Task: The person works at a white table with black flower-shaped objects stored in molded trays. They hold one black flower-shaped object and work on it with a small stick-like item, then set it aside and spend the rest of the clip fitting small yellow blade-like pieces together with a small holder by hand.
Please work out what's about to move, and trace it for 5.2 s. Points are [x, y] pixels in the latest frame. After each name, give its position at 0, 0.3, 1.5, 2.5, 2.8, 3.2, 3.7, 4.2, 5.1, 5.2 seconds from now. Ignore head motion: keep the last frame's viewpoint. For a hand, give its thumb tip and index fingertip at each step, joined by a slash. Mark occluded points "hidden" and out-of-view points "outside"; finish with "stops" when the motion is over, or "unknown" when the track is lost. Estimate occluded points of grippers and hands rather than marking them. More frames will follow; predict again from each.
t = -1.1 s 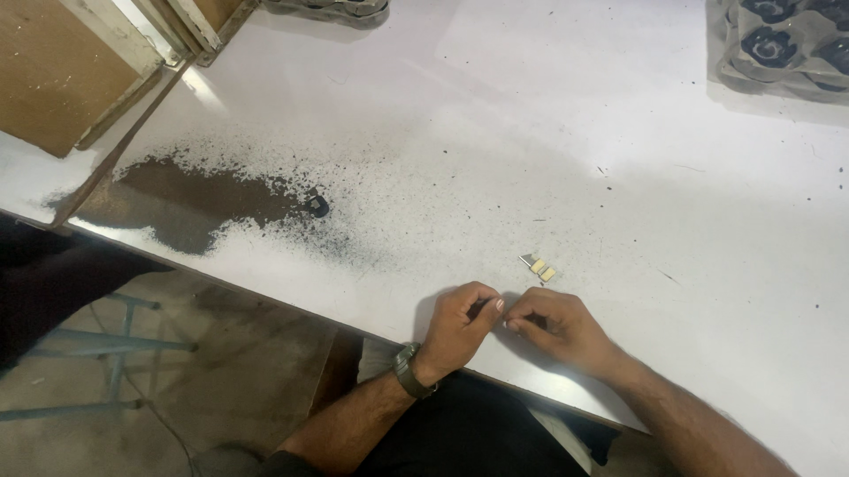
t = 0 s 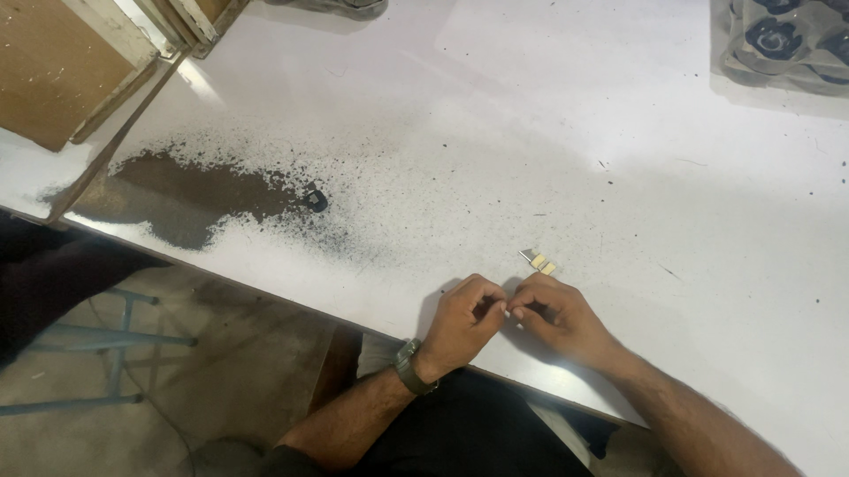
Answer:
left hand: [502, 304]/[500, 304] [501, 306]/[499, 305] [503, 309]/[502, 306] [504, 306]/[501, 303] [502, 304]/[499, 302] [494, 311]/[494, 308] [485, 305]/[485, 303] [486, 293]/[475, 284] [492, 285]/[492, 277] [493, 286]/[493, 278]
right hand: [517, 313]/[511, 317] [522, 323]/[516, 325] [518, 318]/[508, 318] [521, 319]/[515, 318] [519, 323]/[512, 322] [513, 319]/[506, 310] [516, 332]/[510, 325] [519, 330]/[507, 327] [523, 296]/[516, 290] [528, 293]/[520, 285]

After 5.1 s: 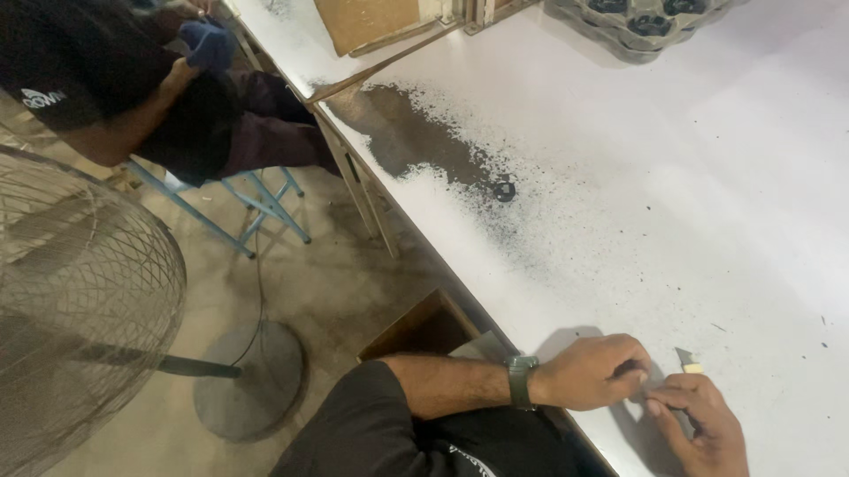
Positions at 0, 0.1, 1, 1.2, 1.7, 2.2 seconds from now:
right hand: [653, 408]/[649, 397] [662, 409]/[659, 396] [651, 411]/[651, 398] [653, 408]/[662, 391] [650, 408]/[648, 395] [655, 421]/[656, 415]

